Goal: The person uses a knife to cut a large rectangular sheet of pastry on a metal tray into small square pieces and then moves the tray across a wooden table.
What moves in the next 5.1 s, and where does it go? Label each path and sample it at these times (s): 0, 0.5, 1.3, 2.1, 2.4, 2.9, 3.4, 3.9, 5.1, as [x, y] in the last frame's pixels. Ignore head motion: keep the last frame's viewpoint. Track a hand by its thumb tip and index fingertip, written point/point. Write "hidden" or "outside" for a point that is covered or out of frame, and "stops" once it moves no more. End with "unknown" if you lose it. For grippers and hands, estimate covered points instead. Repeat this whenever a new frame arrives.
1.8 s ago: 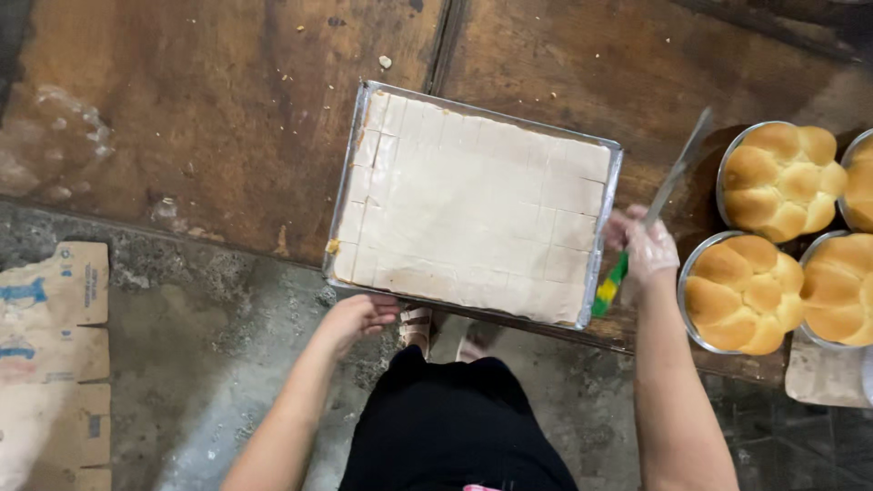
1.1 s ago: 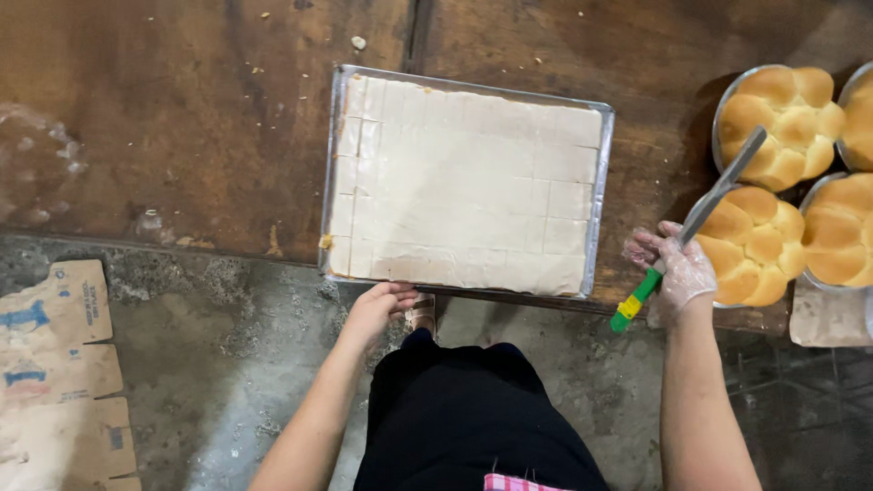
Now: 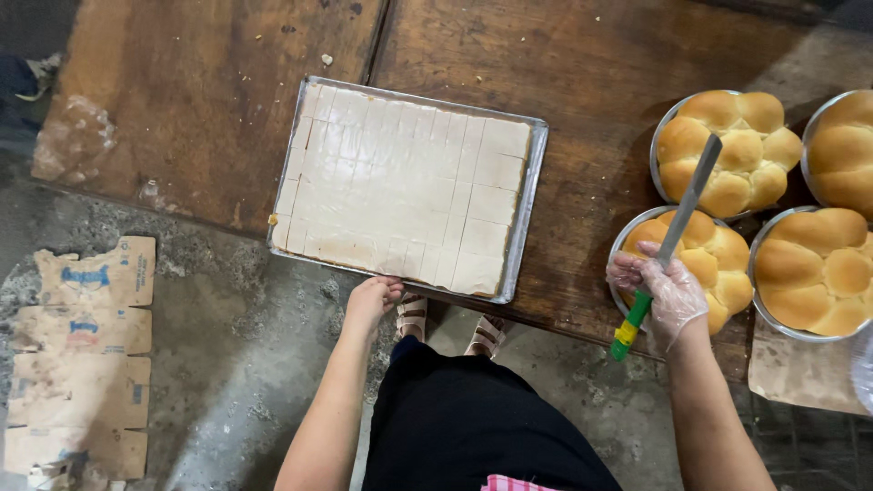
long knife with green and yellow handle: [667, 247] [670, 249] [526, 256] [485, 213] [487, 213] [484, 210] [487, 210] [497, 215] [491, 278]
left hand: [385, 289]/[397, 281] [414, 298]/[426, 290] [457, 333]/[480, 327] [454, 330]/[488, 322] [456, 322]/[485, 319] [461, 324]/[488, 320] [468, 326]/[490, 320] [472, 324]/[493, 316] [474, 320]/[488, 313]
right hand: [643, 266]/[643, 247] [645, 265]/[645, 249] [517, 242]/[538, 199] [474, 209]/[495, 168] [477, 211]/[498, 169] [474, 210]/[498, 165] [480, 209]/[498, 163] [493, 203]/[505, 162] [484, 268]/[499, 221]

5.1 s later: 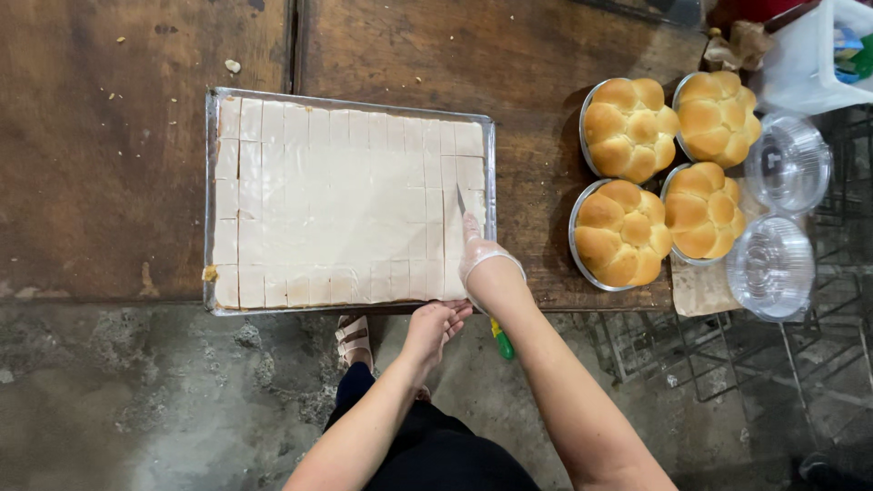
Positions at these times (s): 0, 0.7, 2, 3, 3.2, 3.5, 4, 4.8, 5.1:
long knife with green and yellow handle: [482, 267] [483, 316] [483, 355] [527, 358] [517, 353] [502, 351] [491, 341] [486, 361] [486, 366]
left hand: [453, 315]/[463, 304] [450, 314]/[459, 306] [453, 326]/[450, 281] [458, 327]/[456, 263] [461, 324]/[461, 265] [463, 325]/[455, 260] stops
right hand: [476, 259]/[473, 214] [468, 307]/[475, 259] [472, 339]/[474, 302] [515, 354]/[529, 313] [505, 350]/[512, 310] [493, 343]/[503, 302] [482, 339]/[494, 293] [475, 363]/[484, 315] [475, 360]/[483, 315]

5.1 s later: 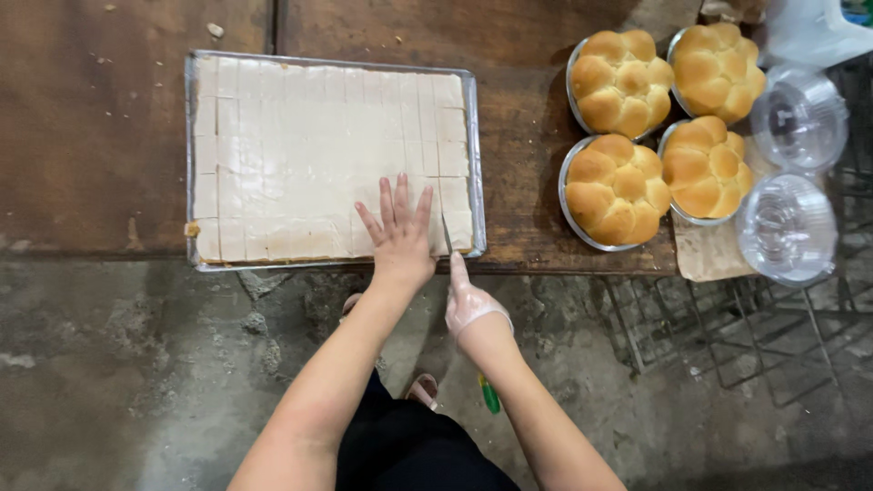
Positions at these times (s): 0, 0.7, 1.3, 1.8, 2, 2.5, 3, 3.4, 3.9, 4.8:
long knife with green and yellow handle: [465, 300] [456, 290] [453, 289] [467, 335] [479, 351] [505, 193] [476, 140] [473, 86] [477, 141] [463, 128]
left hand: [426, 253]/[425, 185] [427, 238]/[430, 174] [430, 241]/[427, 175] [419, 237]/[424, 172] [422, 238]/[424, 172] [445, 243]/[430, 163] [432, 207]/[437, 142] [438, 208]/[434, 144] [451, 214]/[440, 146] [452, 212]/[441, 154]
right hand: [454, 294]/[460, 250] [447, 290]/[451, 248] [446, 300]/[451, 261] [457, 334]/[464, 287] [469, 346]/[469, 296] [495, 185]/[492, 174] [465, 129]/[460, 119] [458, 90]/[453, 81] [462, 150]/[467, 126] [459, 120]/[459, 78]

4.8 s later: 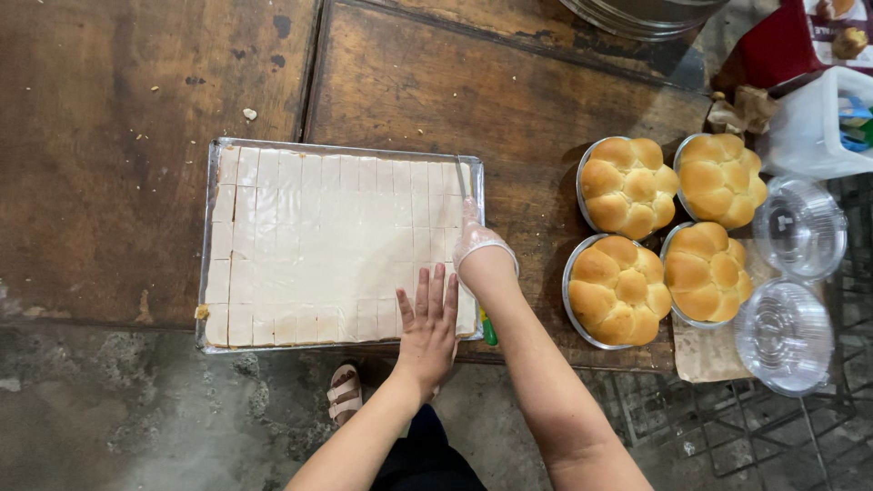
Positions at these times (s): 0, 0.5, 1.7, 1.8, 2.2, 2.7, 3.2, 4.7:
long knife with green and yellow handle: [473, 250] [473, 247] [479, 237] [484, 242] [487, 247] [488, 249] [487, 260] [489, 277]
right hand: [469, 244]/[474, 200] [466, 237]/[472, 198] [473, 230]/[472, 190] [477, 232]/[474, 191] [476, 231]/[473, 193] [477, 241]/[476, 209] [474, 243]/[475, 207] [475, 260]/[478, 223]

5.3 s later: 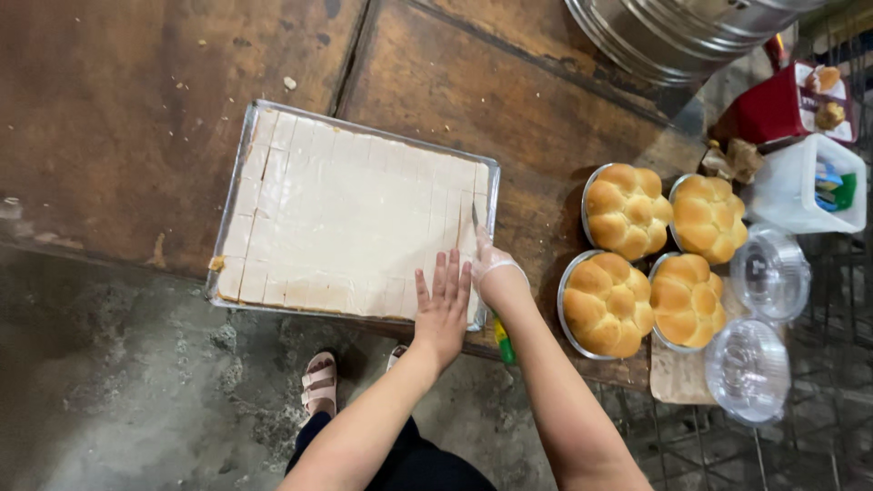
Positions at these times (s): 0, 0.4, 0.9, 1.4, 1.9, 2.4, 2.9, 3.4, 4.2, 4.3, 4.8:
long knife with green and yellow handle: [490, 280] [492, 282] [530, 311] [521, 299] [487, 254] [484, 247] [492, 254] [491, 257] [488, 281] stops
left hand: [459, 310]/[463, 262] [458, 310]/[465, 262] [458, 321]/[486, 288] [451, 354]/[457, 337] [453, 339]/[460, 329] [456, 343]/[464, 329] [466, 338]/[476, 322] [464, 337]/[474, 324] [465, 332]/[474, 321] [466, 332]/[474, 321] [498, 346]/[496, 343]
right hand: [478, 261]/[485, 226] [480, 264]/[485, 232] [515, 287]/[525, 254] [508, 282]/[519, 250] [484, 245]/[493, 205] [481, 234]/[486, 198] [482, 270]/[495, 250] [490, 277]/[497, 262] [478, 268]/[484, 234] [479, 267]/[485, 232] [477, 258]/[482, 230]

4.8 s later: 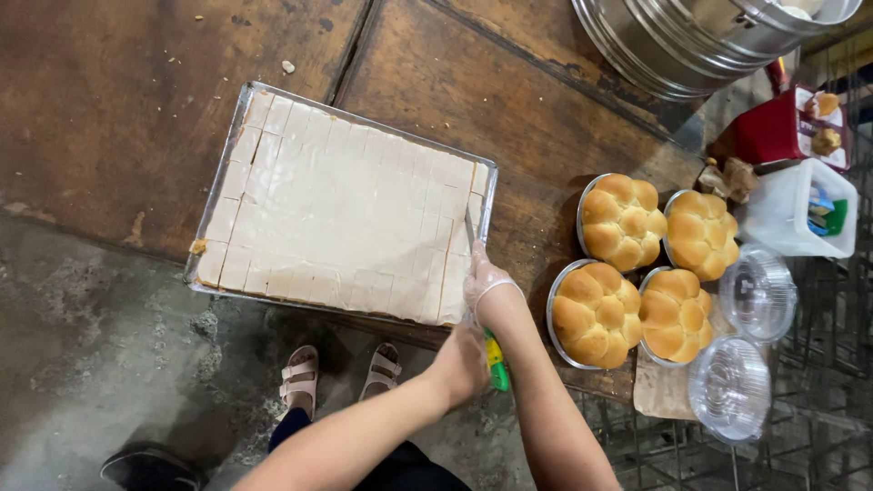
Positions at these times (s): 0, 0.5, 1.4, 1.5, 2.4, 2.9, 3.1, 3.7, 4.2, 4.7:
long knife with green and yellow handle: [483, 293] [494, 288] [493, 181] [477, 182] [398, 391] [360, 341] [352, 314] [195, 239] outside [357, 142]
metal tray with rectangular pastry sheet: [345, 209] [345, 209] [323, 225] [325, 231] [253, 247] [233, 229] [221, 214] [214, 156] [176, 162] [136, 161]
left hand: [486, 359]/[485, 356] [482, 309]/[493, 283] [305, 370]/[294, 352] [302, 367]/[289, 349] [80, 336]/[81, 314] [59, 377]/[85, 376] outside outside outside outside
right hand: [472, 268]/[479, 239] [485, 240]/[476, 264] [478, 168]/[477, 160] [467, 173]/[467, 170] [386, 366]/[391, 364] [346, 342]/[344, 330] [344, 330]/[339, 298] [197, 266]/[196, 209] outside [341, 142]/[345, 135]

